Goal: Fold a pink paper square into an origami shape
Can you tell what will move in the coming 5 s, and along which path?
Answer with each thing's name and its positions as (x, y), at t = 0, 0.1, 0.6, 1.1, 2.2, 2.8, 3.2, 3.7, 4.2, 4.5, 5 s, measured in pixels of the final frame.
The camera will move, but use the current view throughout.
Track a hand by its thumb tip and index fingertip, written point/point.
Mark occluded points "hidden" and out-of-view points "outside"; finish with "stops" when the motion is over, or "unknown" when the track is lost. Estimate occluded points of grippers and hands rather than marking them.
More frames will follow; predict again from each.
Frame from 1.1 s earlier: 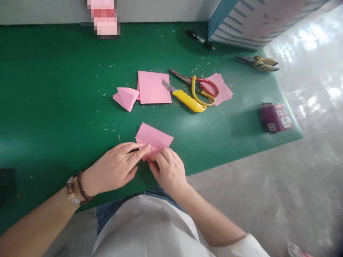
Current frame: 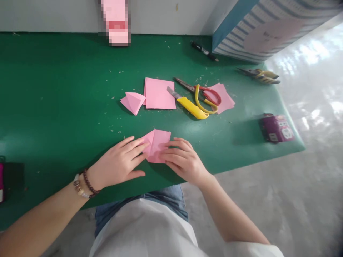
left hand: (146, 171)/(147, 156) (146, 172)/(149, 155) (143, 171)/(150, 158) (143, 173)/(150, 159) (142, 167)/(154, 157) (140, 166)/(151, 150) (140, 166)/(151, 151) (142, 167)/(149, 161) (142, 167)/(149, 163) (142, 167)/(149, 162) (142, 167)/(143, 166)
right hand: (165, 158)/(158, 158) (164, 156)/(159, 156) (155, 151)/(154, 152) (155, 150)/(152, 151) (161, 158)/(155, 156) (147, 160)/(147, 162) (148, 158)/(147, 160) (157, 176)/(155, 177) (165, 171)/(162, 167) (176, 165)/(176, 163) (180, 152)/(173, 146)

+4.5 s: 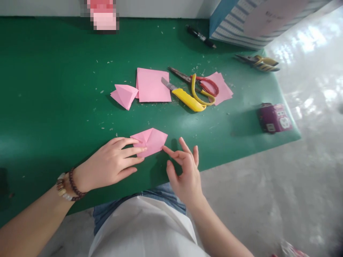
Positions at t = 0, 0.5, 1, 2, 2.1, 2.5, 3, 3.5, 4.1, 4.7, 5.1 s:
pink origami paper: (149, 141) (149, 148) (144, 145) (142, 144) (142, 142) stops
left hand: (136, 166)/(144, 160) (136, 166)/(138, 164) (132, 155)/(135, 146) (133, 160)/(134, 155) (133, 161)/(136, 155) (133, 165)/(138, 155) stops
right hand: (172, 161)/(173, 159) (176, 148)/(169, 142) (163, 158)/(154, 156) (153, 159)/(146, 159) (152, 154)/(147, 154) (148, 147)/(143, 147) (148, 146)/(143, 146) (148, 146)/(143, 145) (159, 165)/(154, 161) (162, 169)/(161, 166) (179, 163)/(181, 166)

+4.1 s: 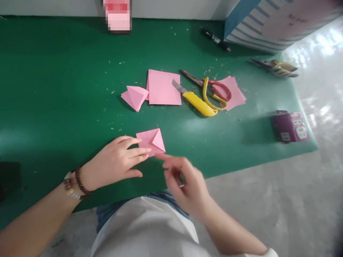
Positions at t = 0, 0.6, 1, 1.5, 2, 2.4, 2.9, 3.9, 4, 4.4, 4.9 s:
left hand: (142, 171)/(150, 154) (141, 169)/(150, 155) (140, 169)/(148, 156) (140, 169)/(151, 144) (140, 171)/(151, 154) (140, 172)/(153, 156) (142, 173)/(152, 154) (143, 175)/(153, 157) stops
right hand: (167, 169)/(163, 165) (169, 173)/(169, 170) (187, 168)/(190, 171) (155, 175)/(147, 171) (171, 163)/(160, 161) (166, 147)/(157, 146) (171, 148)/(159, 147) (164, 148)/(158, 146) (164, 147)/(158, 146) (168, 148)/(163, 147) (160, 151)/(159, 153)

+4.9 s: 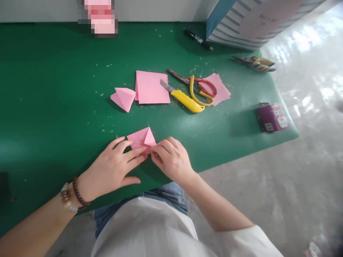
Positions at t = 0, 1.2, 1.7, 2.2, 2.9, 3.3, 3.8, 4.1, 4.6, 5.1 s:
pink origami paper: (142, 141) (141, 140) (143, 141) (142, 143) (142, 143) (143, 146) (142, 149) (142, 152) (128, 142) (124, 130)
left hand: (139, 176)/(147, 156) (139, 177)/(149, 154) (140, 177)/(150, 153) (140, 178)/(146, 143) (136, 178)/(152, 150) (137, 173)/(141, 161) (140, 163)/(140, 152) (142, 168)/(142, 144) (127, 146)/(118, 122) (109, 141)/(107, 115)
right hand: (152, 149)/(152, 152) (158, 146)/(148, 143) (163, 146)/(152, 143) (154, 150)/(150, 147) (161, 146)/(155, 135) (157, 147)/(151, 148) (160, 150)/(146, 142) (159, 145)/(153, 152) (149, 134)/(137, 144) (142, 126)/(137, 112)

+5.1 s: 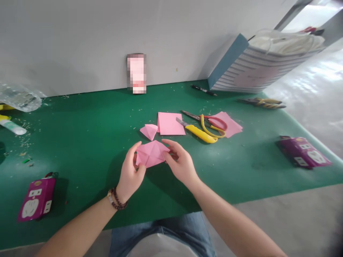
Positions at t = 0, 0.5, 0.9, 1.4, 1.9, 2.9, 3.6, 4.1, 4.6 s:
pink origami paper: (152, 153) (161, 147) (164, 149) (165, 151) (164, 153) (163, 159) (167, 155) (169, 158) (169, 159)
left hand: (140, 161)/(141, 142) (152, 147)/(153, 138) (155, 145)/(157, 149) (157, 148)/(158, 154) (159, 147)/(162, 152) (157, 150)/(160, 152) (163, 156)/(165, 149) (163, 153)/(165, 151) (163, 156)/(162, 154)
right hand: (165, 152)/(161, 140) (169, 148)/(169, 146) (173, 147)/(172, 144) (171, 150)/(167, 147) (174, 154)/(172, 144) (169, 159)/(161, 155) (173, 154)/(165, 147) (169, 154)/(165, 150) (173, 158)/(162, 149)

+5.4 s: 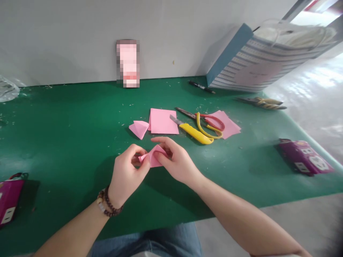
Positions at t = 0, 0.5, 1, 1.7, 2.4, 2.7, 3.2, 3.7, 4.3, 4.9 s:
pink origami paper: (153, 156) (155, 160) (155, 162) (152, 164) (153, 164) (153, 167) (152, 163) (152, 160) (143, 158) (147, 153)
left hand: (147, 156)/(147, 158) (150, 158)/(149, 149) (148, 153)/(150, 150) (144, 154)/(148, 144) (148, 157)/(151, 151) (147, 157)/(153, 158) (149, 159)/(150, 159) (149, 161)/(149, 158) (142, 156)/(146, 158) (145, 151)/(148, 145)
right hand: (159, 154)/(151, 142) (158, 154)/(153, 151) (161, 155)/(153, 156) (156, 156)/(152, 153) (154, 156)/(152, 158) (155, 157)/(151, 160) (157, 160)/(152, 157) (156, 158)/(149, 154) (152, 164)/(144, 155) (154, 153)/(149, 155)

